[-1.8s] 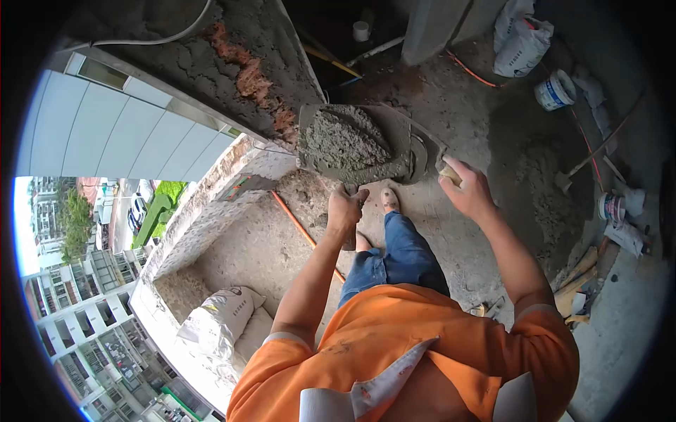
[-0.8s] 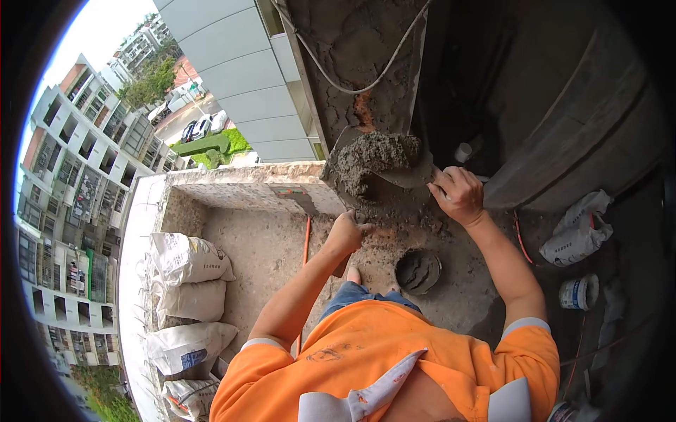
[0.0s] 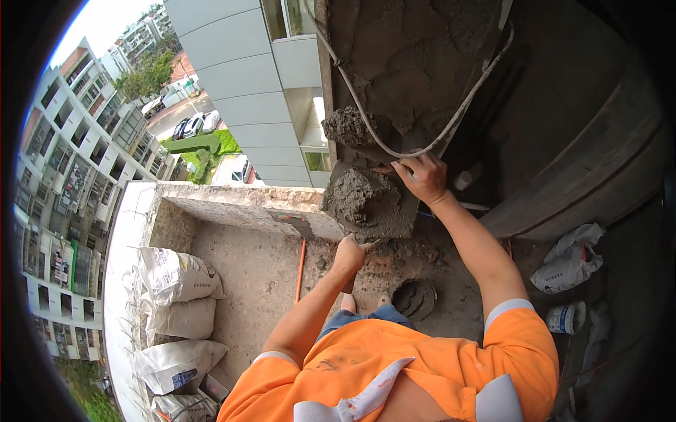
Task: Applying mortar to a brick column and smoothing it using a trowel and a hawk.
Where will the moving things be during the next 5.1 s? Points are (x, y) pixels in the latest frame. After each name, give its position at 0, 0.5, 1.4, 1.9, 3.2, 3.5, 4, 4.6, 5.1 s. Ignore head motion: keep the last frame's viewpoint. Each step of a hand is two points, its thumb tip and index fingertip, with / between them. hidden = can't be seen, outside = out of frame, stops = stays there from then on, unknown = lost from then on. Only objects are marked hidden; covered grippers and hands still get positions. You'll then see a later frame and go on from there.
square mortar hawk with handle: (370, 200) (373, 197) (386, 186) (384, 184) (384, 189) (381, 188) (391, 204) (389, 191) (388, 190)
pointed steel trowel: (378, 142) (368, 92) (377, 105) (378, 75) (412, 67) (436, 154) (402, 171) (375, 122) (400, 114)
left hand: (372, 245)/(358, 243) (379, 236)/(365, 238) (393, 227)/(381, 224) (390, 227)/(378, 226) (388, 230)/(375, 230) (386, 231)/(374, 231) (385, 254)/(377, 248) (400, 231)/(389, 231) (399, 230)/(389, 229)
right hand: (398, 164)/(404, 161) (391, 120)/(400, 134) (407, 131)/(422, 133) (410, 103)/(423, 111) (438, 105)/(449, 112) (445, 183)/(455, 180) (430, 186)/(439, 174) (409, 132)/(426, 135) (424, 148)/(427, 163)

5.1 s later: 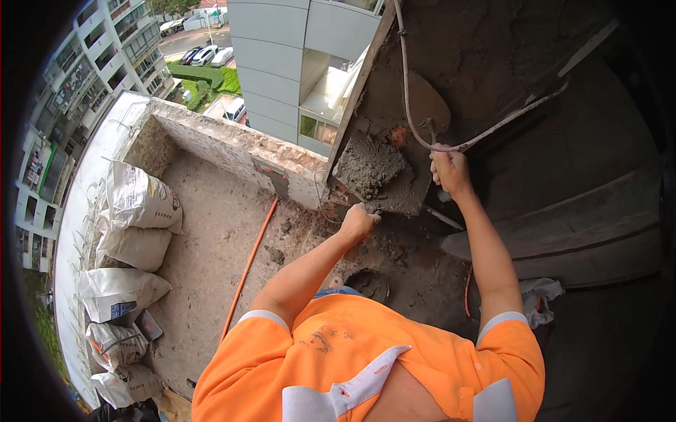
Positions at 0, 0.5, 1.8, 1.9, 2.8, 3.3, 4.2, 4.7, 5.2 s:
square mortar hawk with handle: (380, 175) (331, 208) (332, 186) (332, 185) (363, 177) (378, 194) (365, 187) (370, 193) (370, 192)
pointed steel trowel: (425, 105) (375, 115) (414, 83) (418, 84) (393, 179) (406, 146) (374, 220) (401, 199) (375, 147)
left hand: (380, 217)/(369, 213) (330, 251)/(318, 253) (328, 229)/(316, 229) (328, 229)/(317, 229) (352, 222)/(341, 219) (359, 235)/(349, 230) (360, 235)/(352, 226) (343, 238)/(338, 230) (363, 231)/(354, 228)
right hand: (436, 146)/(432, 162) (371, 135)/(368, 149) (426, 115)/(441, 130) (424, 117)/(441, 132) (416, 209)/(432, 211) (420, 171)/(433, 174) (383, 245)/(397, 245) (423, 221)/(437, 219) (393, 173)/(405, 171)

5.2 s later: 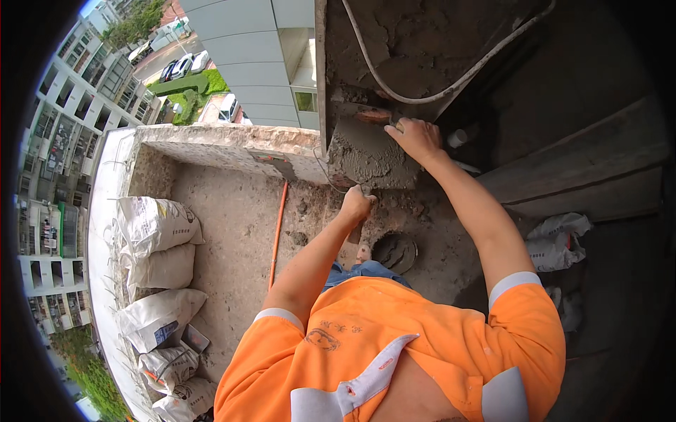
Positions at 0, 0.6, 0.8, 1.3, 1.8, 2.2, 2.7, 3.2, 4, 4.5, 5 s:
square mortar hawk with handle: (373, 156) (379, 147) (377, 146) (374, 147) (374, 151) (372, 150) (390, 190) (379, 192) (368, 188) (351, 178) (361, 174)
pointed steel trowel: (364, 110) (366, 79) (366, 82) (399, 70) (425, 61) (401, 136) (413, 152) (380, 150) (397, 148) (381, 200) (383, 172)
left hand: (375, 198)/(365, 197) (385, 191)/(375, 190) (383, 191)/(376, 190) (379, 187)/(371, 189) (376, 192)/(369, 193) (372, 191)/(365, 192) (352, 223)/(345, 217) (349, 222)/(344, 215) (333, 223)/(328, 216) (345, 227)/(337, 224) (363, 222)/(353, 220)
right hand: (390, 133)/(403, 128) (407, 87)/(430, 91) (406, 109)/(422, 111) (417, 96)/(433, 103) (446, 94)/(460, 103) (418, 165)/(429, 169) (437, 176)/(447, 165) (405, 174)/(417, 175) (423, 173)/(432, 174) (393, 222)/(392, 238) (396, 204)/(403, 196)

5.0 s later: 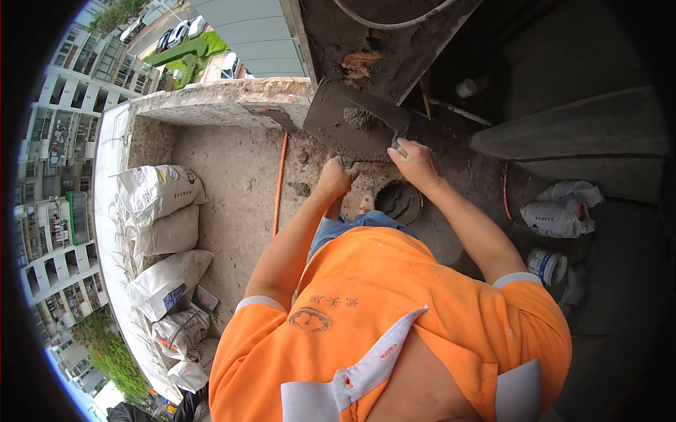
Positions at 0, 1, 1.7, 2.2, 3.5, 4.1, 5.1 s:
square mortar hawk with handle: (353, 121) (361, 104) (288, 165) (281, 225) (364, 184) (363, 189) (370, 182)
pointed steel trowel: (375, 118) (408, 42) (399, 197) (363, 283) (409, 200) (411, 219) (419, 219)
left hand: (357, 172)/(346, 171) (365, 150)/(358, 149) (304, 199)/(299, 203) (294, 237)/(294, 239) (340, 187)/(340, 184) (340, 192)/(340, 188) (352, 196)/(349, 192)
right hand: (391, 153)/(398, 144) (443, 63)/(448, 56) (408, 218)/(413, 223) (376, 313)/(378, 299) (408, 217)/(408, 216) (410, 229)/(415, 229) (411, 234)/(416, 232)

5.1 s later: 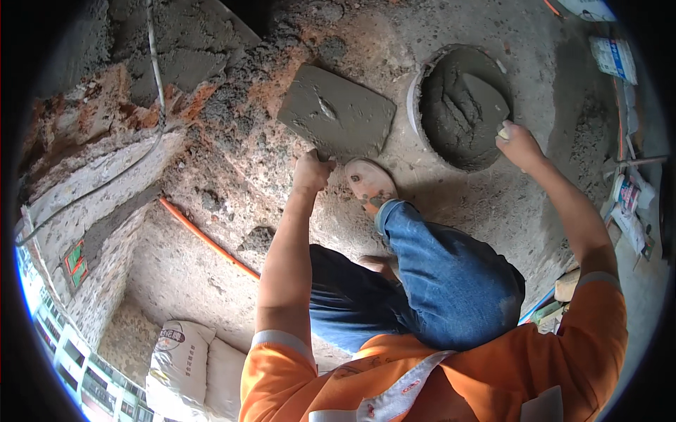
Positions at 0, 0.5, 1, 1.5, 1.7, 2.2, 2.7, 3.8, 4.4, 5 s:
square mortar hawk with handle: (336, 112) (318, 107) stops
pointed steel trowel: (486, 102) (394, 124) (451, 124) (464, 104) (469, 98) (451, 122) (451, 146) (452, 147) (435, 163) (444, 117)
round black mortar bucket: (462, 108) (469, 105) (469, 105) (469, 108) (467, 107) (454, 116) (443, 126) (442, 135) stops
left hand: (334, 165)/(323, 163) (340, 115)/(323, 112) (350, 116)/(336, 106) (416, 68)/(399, 62) (421, 68)/(407, 64) (396, 115)/(391, 111) (387, 147)/(378, 136) (394, 166)/(386, 154) (387, 165)/(378, 147) (391, 166)/(381, 141)
right hand: (496, 145)/(498, 131) (427, 185)/(428, 167) (488, 187)/(477, 182) (478, 133)/(481, 133) (488, 127)/(492, 125) (466, 159)/(466, 157) (476, 174)/(477, 172) (470, 181)/(469, 175) (458, 187)/(459, 185) (468, 146)/(467, 143)

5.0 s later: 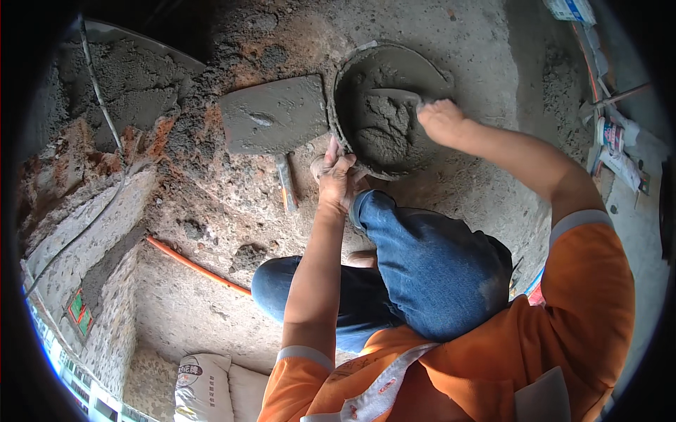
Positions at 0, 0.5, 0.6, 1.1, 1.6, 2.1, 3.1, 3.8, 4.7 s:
square mortar hawk with handle: (274, 114) (274, 114) (274, 114) (272, 117) (262, 115) (255, 110) (75, 192) hidden hidden
pointed steel trowel: (397, 96) (400, 131) (388, 141) (369, 113) (383, 105) (262, 108) hidden hidden hidden
left hand: (352, 158)/(339, 135) (350, 164)/(334, 141) (347, 163)/(331, 141) (287, 171)/(267, 168) (281, 167)/(272, 164) (294, 177)/(279, 174) (204, 223)/(191, 214) (152, 272)/(145, 278) unknown
right hand: (428, 119)/(427, 117) (426, 159)/(428, 150) (410, 166)/(415, 156) (383, 147)/(388, 151) (405, 143)/(406, 146) (313, 168)/(313, 142) (91, 353)/(54, 209) unknown

